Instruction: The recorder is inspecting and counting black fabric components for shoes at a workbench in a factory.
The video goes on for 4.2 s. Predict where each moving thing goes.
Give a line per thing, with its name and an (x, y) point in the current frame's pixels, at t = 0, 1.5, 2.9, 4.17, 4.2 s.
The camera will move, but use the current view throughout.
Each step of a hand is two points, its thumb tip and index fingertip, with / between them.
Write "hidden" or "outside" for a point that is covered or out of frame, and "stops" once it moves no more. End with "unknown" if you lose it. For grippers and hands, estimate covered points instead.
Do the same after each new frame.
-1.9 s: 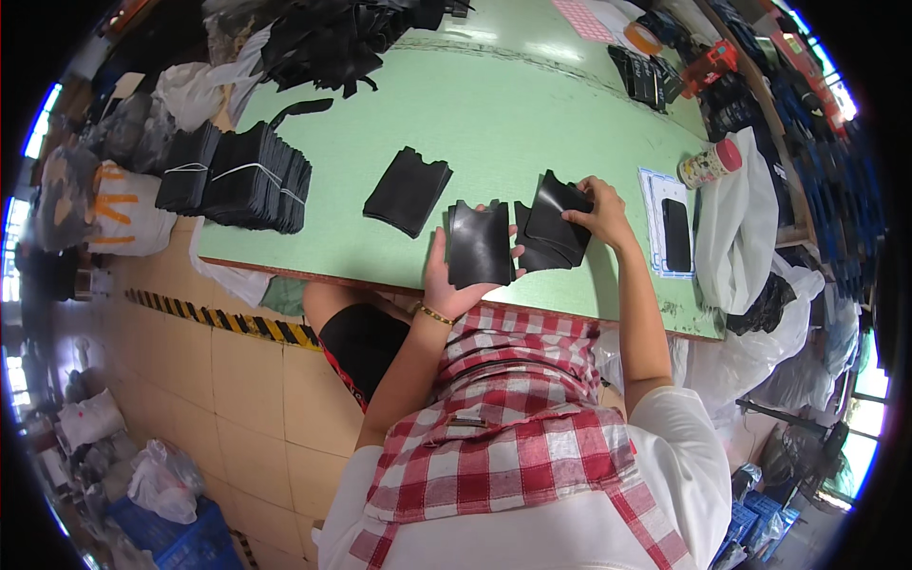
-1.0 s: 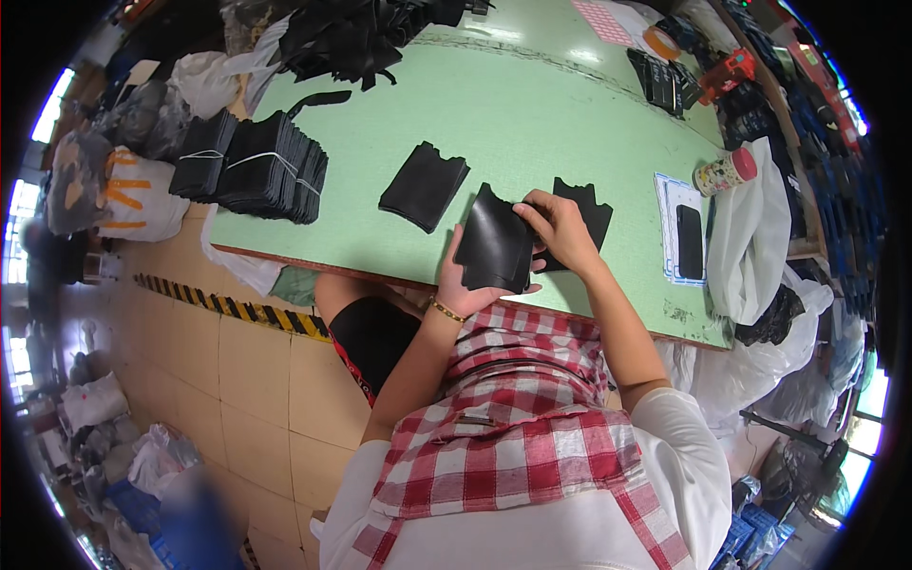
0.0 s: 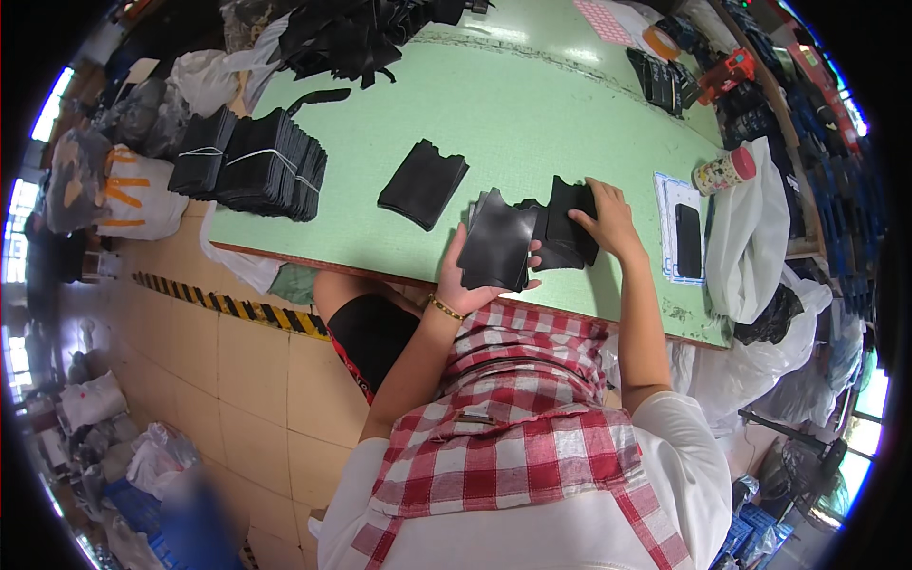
right hand: (570, 213)/(586, 179) (552, 207)/(556, 190) (577, 166)/(576, 158) (593, 208)/(606, 202) (596, 204)/(607, 200)

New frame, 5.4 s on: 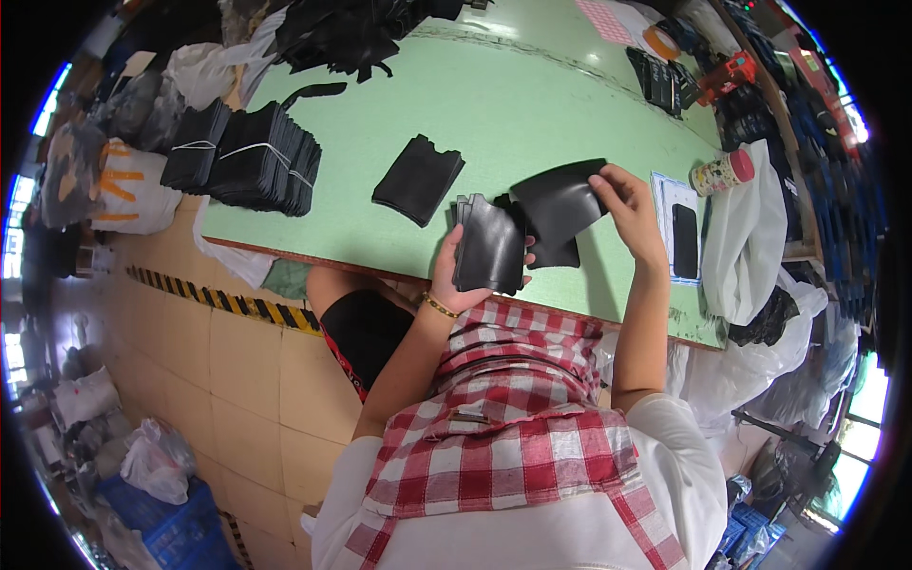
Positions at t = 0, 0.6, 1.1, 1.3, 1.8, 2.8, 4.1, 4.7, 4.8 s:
stack of black fabric pieces: (489, 247) (491, 251) (474, 249) (492, 246) (511, 247) (529, 225) (432, 164) (427, 169) (427, 169)
black fabric piece: (560, 201) (492, 250) hidden hidden hidden hidden hidden hidden hidden
black fabric piece: (556, 252) (554, 230) (520, 217) (496, 240) hidden hidden hidden hidden hidden
left hand: (457, 224)/(512, 218) (458, 220)/(517, 221) (442, 219)/(503, 212) (446, 216)/(510, 211) (465, 224)/(512, 230) (505, 238)/(492, 213) (440, 205)/(407, 130) (426, 208)/(406, 133) (430, 208)/(407, 133)
right hand: (595, 177)/(595, 179) (567, 232)/(582, 221) (544, 210)/(546, 210) (543, 225)/(554, 196) (520, 244)/(521, 228) (538, 238)/(540, 214) (492, 195)/(501, 180) stops

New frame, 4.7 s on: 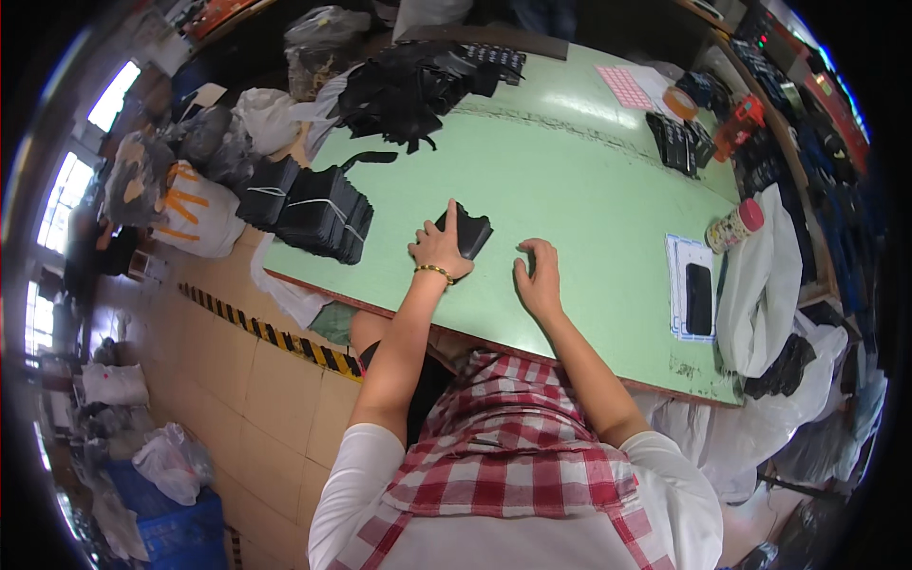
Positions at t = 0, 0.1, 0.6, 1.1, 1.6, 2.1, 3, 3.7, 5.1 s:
left hand: (462, 270)/(448, 202) (466, 270)/(448, 202) (523, 258)/(558, 259) (500, 261)/(483, 204) (492, 249)/(484, 215) (480, 256)/(468, 217) (475, 255)/(458, 195) (497, 210)/(482, 178) (490, 223)/(474, 221)
right hand: (520, 262)/(524, 247) (521, 263)/(526, 248) (491, 295)/(484, 259) (500, 308)/(501, 277) (475, 334)/(473, 308) (465, 338)/(463, 312) (466, 340)/(465, 313) stops

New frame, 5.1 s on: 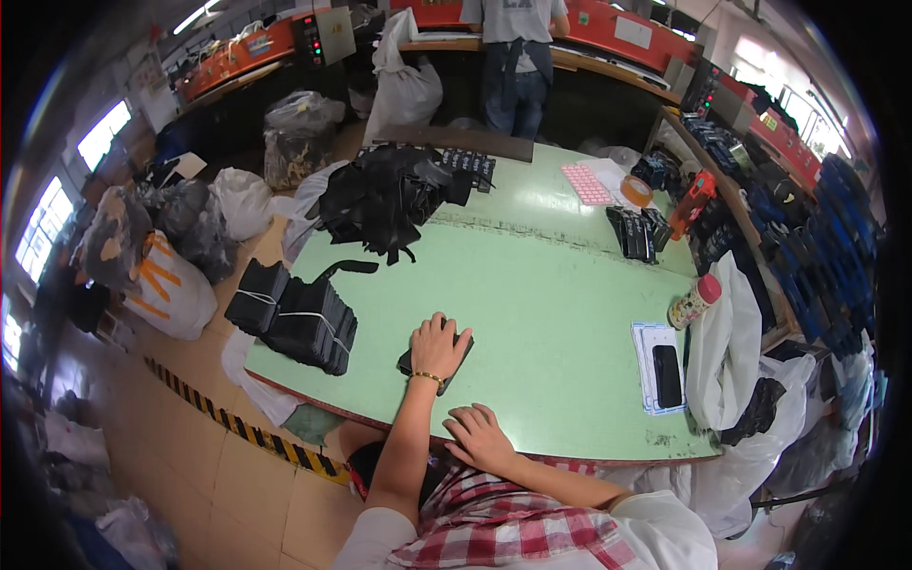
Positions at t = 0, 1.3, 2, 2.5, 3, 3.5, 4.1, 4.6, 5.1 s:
left hand: (465, 333)/(449, 330) (464, 332)/(448, 333) (465, 331)/(448, 332) (464, 332)/(447, 332) (465, 333)/(448, 333) (468, 329)/(444, 285) (407, 381)/(467, 330) (406, 389)/(464, 339) (426, 335)/(401, 306)

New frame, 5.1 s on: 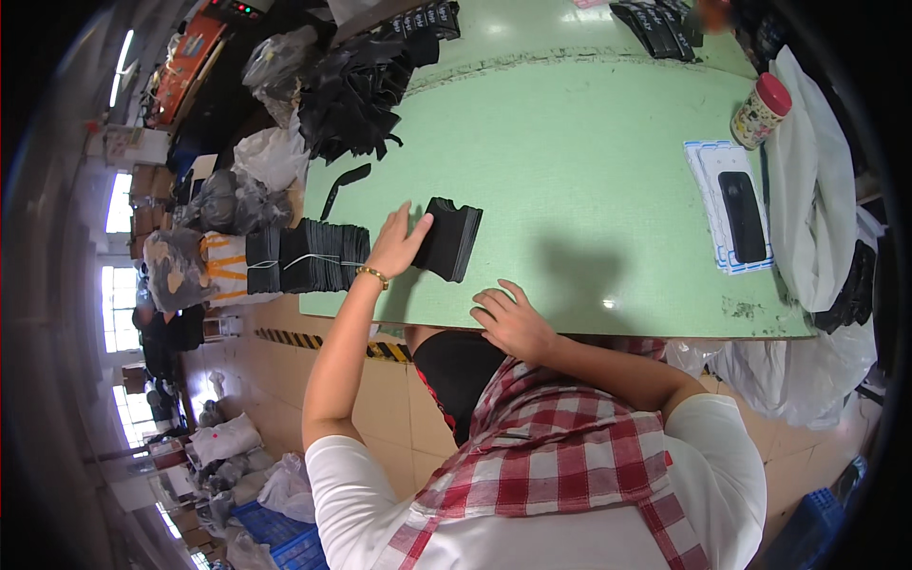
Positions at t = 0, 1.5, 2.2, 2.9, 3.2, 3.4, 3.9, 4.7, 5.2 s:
stack of black fabric pieces: (447, 239) (437, 260) (424, 267) stops
black fabric piece: hidden hidden hidden (422, 155) (444, 147) (448, 138) (493, 296) (538, 280) (535, 274)
left hand: (432, 220)/(405, 196) (412, 256)/(426, 261) (431, 300)/(438, 220) (468, 271)/(447, 240) (541, 308)/(534, 285) (545, 306)/(536, 282) (478, 269)/(531, 246) (501, 256)/(554, 240) (489, 255)/(545, 232)
right hand: (488, 331)/(477, 314) (465, 285)/(474, 256) (479, 293)/(472, 273) (505, 244)/(505, 229) (471, 151)/(480, 127) (470, 135)/(480, 122) (489, 225)/(473, 216) (617, 187)/(635, 160) (635, 209)/(649, 216)

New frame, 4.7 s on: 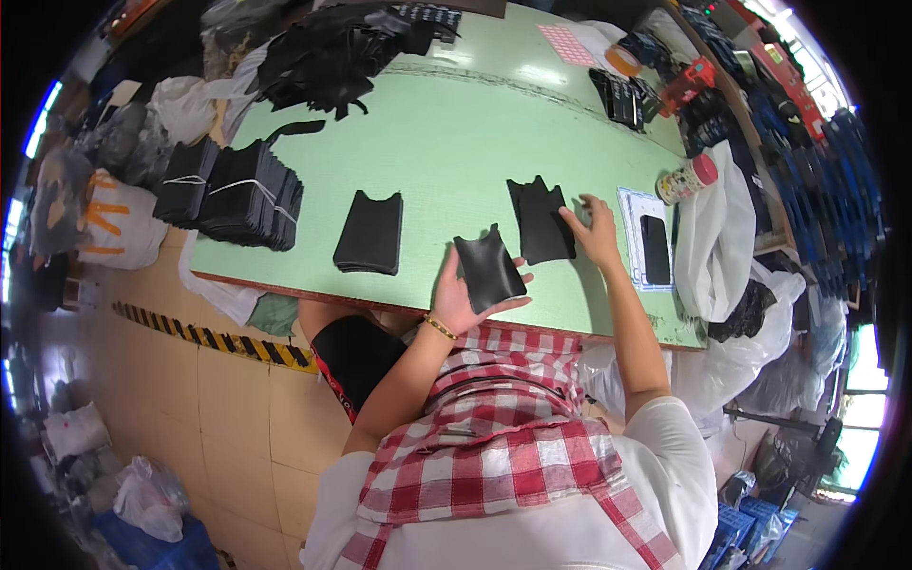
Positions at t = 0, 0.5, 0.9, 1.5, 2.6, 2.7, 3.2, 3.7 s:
black fabric piece: (489, 269) (484, 264) (486, 225) (387, 87) stops
black fabric piece: (544, 222) (550, 226) (563, 224) (559, 234) (478, 264) (468, 268) hidden hidden
black fabric piece: hidden hidden hidden hidden (558, 224) (522, 244) (482, 264) (466, 264)
black fabric piece: hidden hidden hidden hidden hidden hidden (569, 223) (507, 244)
left hand: (447, 243)/(501, 239) (438, 238)/(496, 229) (446, 197)/(491, 192) (465, 231)/(497, 231) (435, 238)/(487, 232) stops
right hand: (561, 210)/(578, 193) (567, 232)/(577, 241) (582, 234)/(587, 234) (579, 240)/(579, 236) (567, 227)/(561, 231) (543, 236)/(538, 233) (577, 224)/(585, 232) (533, 236)/(527, 244)

